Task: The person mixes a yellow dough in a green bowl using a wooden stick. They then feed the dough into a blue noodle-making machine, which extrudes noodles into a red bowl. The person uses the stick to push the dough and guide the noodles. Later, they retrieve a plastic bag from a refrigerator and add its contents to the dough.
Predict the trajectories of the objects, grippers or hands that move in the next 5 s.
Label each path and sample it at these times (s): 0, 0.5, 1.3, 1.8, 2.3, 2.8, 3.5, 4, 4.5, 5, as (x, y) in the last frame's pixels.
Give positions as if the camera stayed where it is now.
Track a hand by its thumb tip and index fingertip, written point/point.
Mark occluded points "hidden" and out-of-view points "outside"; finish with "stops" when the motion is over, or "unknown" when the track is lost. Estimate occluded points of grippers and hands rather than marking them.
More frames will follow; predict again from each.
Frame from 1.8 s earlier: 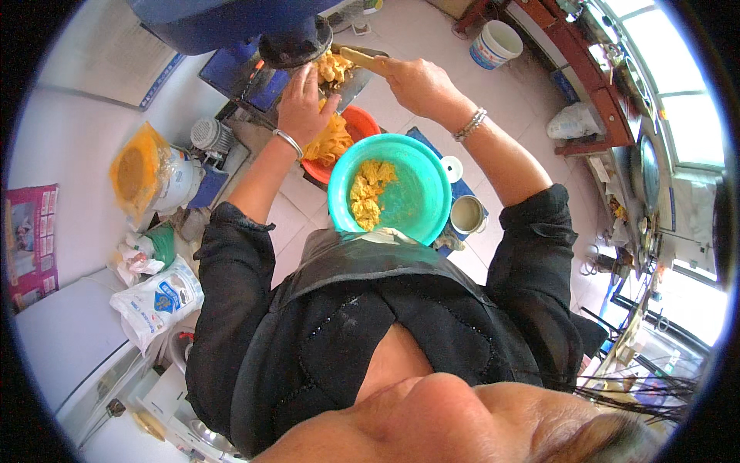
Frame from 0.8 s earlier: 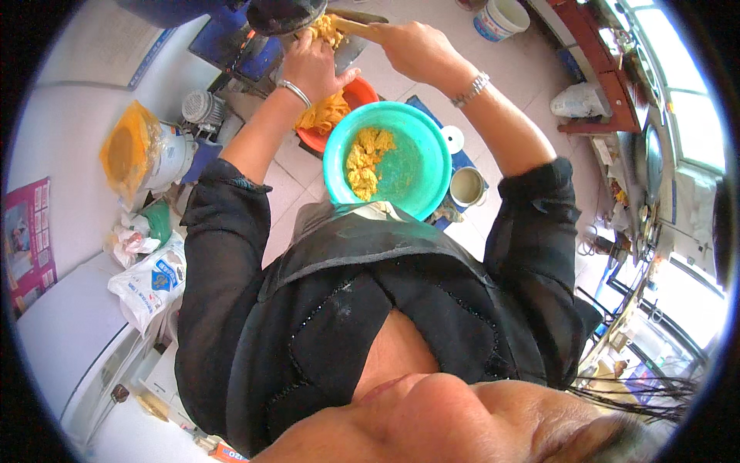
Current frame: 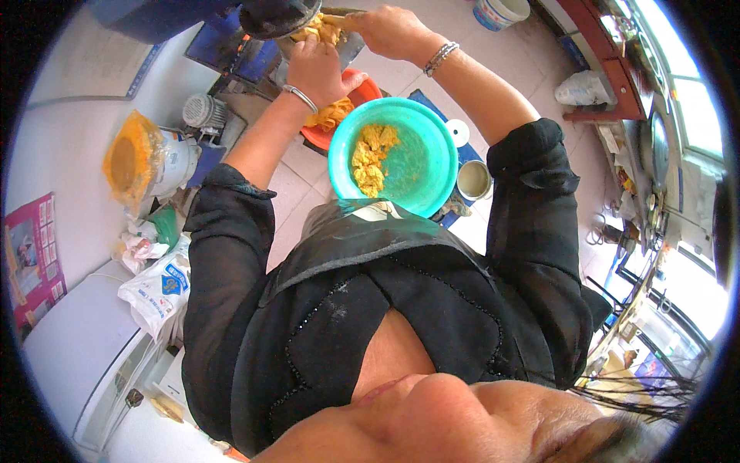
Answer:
wooden stick: (347, 22) (405, 35) (435, 138) (490, 141) (445, 139) (449, 134) (457, 98) (508, 41) (426, 32) (359, 47)
yellow dough lump: (318, 30) (315, 33) (315, 33) (315, 33) (315, 33) (315, 33) (315, 33) (315, 33) (334, 41) (328, 41)
thin yellow noodle strand: hidden hidden (368, 78) (505, 199) (498, 158) (479, 87) (469, 38) hidden hidden hidden
left hand: (360, 72)/(332, 48) (320, 104)/(319, 107) (366, 55)/(369, 66) (480, 191)/(467, 200) (420, 198)/(409, 196) (482, 14)/(467, 50) outside (432, 76)/(417, 91) (325, 42)/(322, 33) (319, 36)/(322, 24)
right hand: (367, 28)/(346, 19) (426, 53)/(415, 32) (446, 164)/(447, 145) (483, 169)/(475, 148) (451, 174)/(437, 150) (453, 164)/(444, 153) (461, 159)/(436, 130) (493, 62)/(474, 48) (433, 64)/(435, 67) (382, 59)/(369, 44)

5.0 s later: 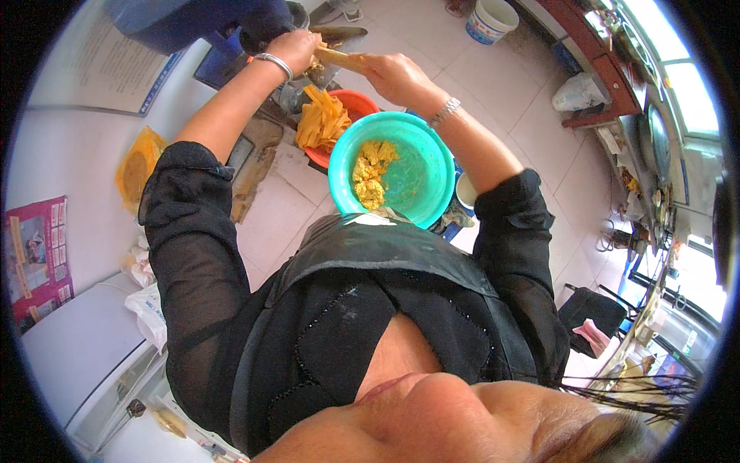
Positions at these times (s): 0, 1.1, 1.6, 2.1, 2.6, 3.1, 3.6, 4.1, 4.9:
wooden stick: (343, 60) (355, 69) (340, 63) (342, 51) (343, 50) (359, 45) (331, 51) (344, 41) (332, 54)
yellow dough lump: (318, 58) (318, 48) (318, 48) (307, 50) (305, 48) (316, 52) (302, 49) (312, 43) (311, 47)
left hand: (311, 55)/(313, 44) (325, 28)/(320, 37) (312, 43)/(310, 34) (299, 25)/(289, 31) (285, 19)/(300, 13) (284, 35)/(317, 37) (321, 78)/(313, 58) (348, 74)/(317, 51) (324, 74)/(300, 52)
right hand: (364, 69)/(352, 57) (374, 73)/(365, 62) (350, 62)/(343, 54) (353, 44)/(346, 43) (352, 44)/(347, 44) (379, 44)/(371, 39) (351, 70)/(340, 54) (364, 61)/(345, 44) (355, 62)/(334, 49)

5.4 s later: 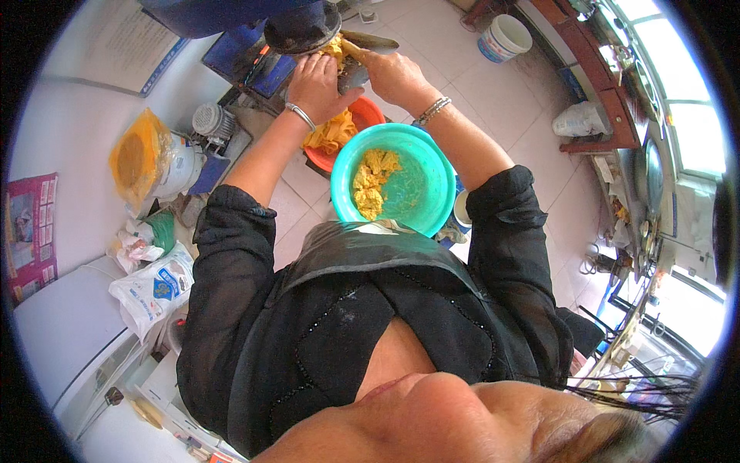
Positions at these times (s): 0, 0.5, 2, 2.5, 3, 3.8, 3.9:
wooden stick: (357, 52) (357, 52) (361, 55) (353, 63) (400, 127) (442, 192) (442, 191)
left hand: (359, 89)/(334, 58) (366, 97)/(339, 69) (368, 85)/(340, 63) (324, 146)/(322, 146) (348, 181)/(346, 175) (375, 196)/(374, 193) (377, 195)/(377, 193)
right hand: (373, 70)/(353, 45) (371, 74)/(365, 59) (378, 77)/(363, 51) (375, 89)/(366, 67) (416, 97)/(410, 79) (441, 212)/(447, 206) (441, 212)/(448, 205)

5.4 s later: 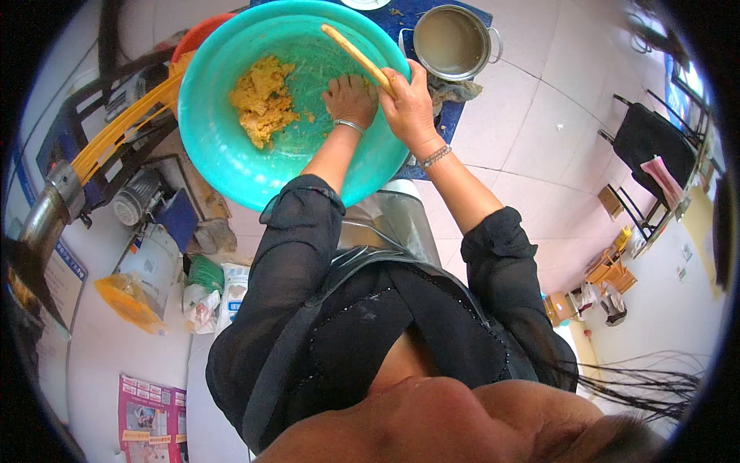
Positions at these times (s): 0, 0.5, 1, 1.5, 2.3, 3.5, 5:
wooden stick: (360, 59) (365, 55) (345, 60) (324, 58) (303, 68) (117, 132) (35, 257)
oblong handful of yellow dough: (351, 90) (359, 101) (356, 115) (293, 56) (286, 87) (275, 205) (219, 211)
left hand: (371, 86)/(357, 81) (374, 88)/(360, 70) (363, 123)/(364, 110) (304, 53)/(292, 52) (292, 78)/(286, 71) (205, 173)/(298, 167) (208, 213)/(200, 176)
right hand: (384, 89)/(386, 68) (382, 85)/(388, 68) (374, 85)/(377, 73) (358, 82)/(357, 66) (346, 80)/(343, 67) (191, 188)/(183, 138) (52, 256)/(35, 238)

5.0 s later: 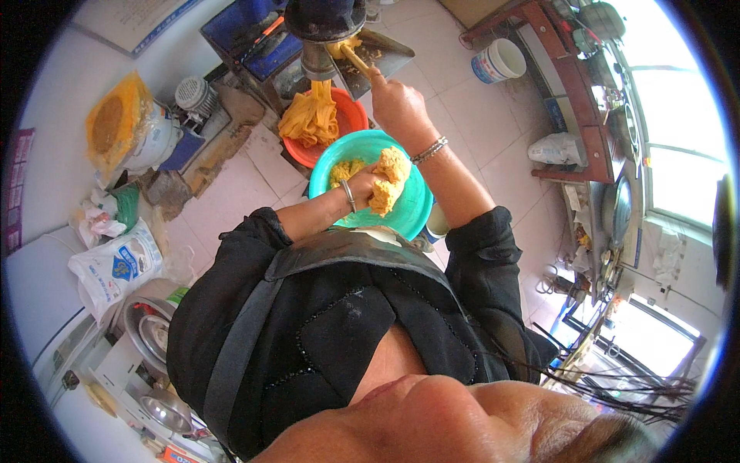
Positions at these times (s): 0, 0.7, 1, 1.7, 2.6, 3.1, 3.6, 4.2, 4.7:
oblong handful of yellow dough: (388, 181) (391, 188) (388, 187) (388, 181) (387, 172) (368, 165) (369, 163) (372, 164) (368, 157)
left hand: (391, 177)/(400, 168) (405, 171)/(412, 177) (400, 167)/(407, 172) (385, 157)/(406, 169) (374, 160)/(396, 151) (354, 137)/(395, 142) (376, 163)/(386, 147) (362, 155)/(387, 153) (369, 164)/(372, 133)
right hand: (380, 93)/(377, 73) (381, 86)/(379, 65) (381, 84)/(379, 65) (374, 82)/(374, 60) (388, 86)/(385, 70) (381, 84)/(377, 67) (377, 81)/(374, 64) (376, 87)/(371, 68) (380, 77)/(376, 63)

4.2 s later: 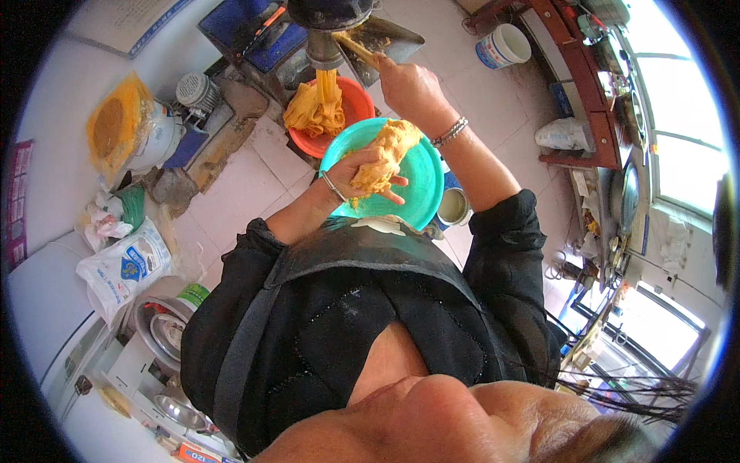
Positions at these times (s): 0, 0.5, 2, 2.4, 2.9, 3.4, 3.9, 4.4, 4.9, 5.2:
wooden stick: (362, 51) (366, 50) (380, 36) (405, 35) (374, 32) (385, 31) (406, 35) (385, 39) (383, 32) (402, 37)
oblong handful of yellow dough: (385, 155) (380, 148) (349, 40) (363, 44) (360, 48) (363, 45) (363, 38) (363, 38) (358, 32) (364, 35)
left hand: (375, 146)/(399, 143) (382, 156)/(384, 123) (384, 85)/(378, 45) (381, 97)/(386, 57) (378, 114)/(375, 71) (376, 108)/(374, 67) (380, 83)/(375, 50) (382, 75)/(371, 37) (385, 74)/(373, 38) (387, 78)/(377, 46)
right hand: (387, 77)/(380, 57) (390, 66)/(386, 52) (407, 54)/(398, 37) (428, 54)/(420, 44) (389, 51)/(389, 45) (409, 49)/(399, 38) (434, 52)/(424, 37) (415, 61)/(409, 50) (407, 54)/(403, 47) (428, 52)/(420, 42)

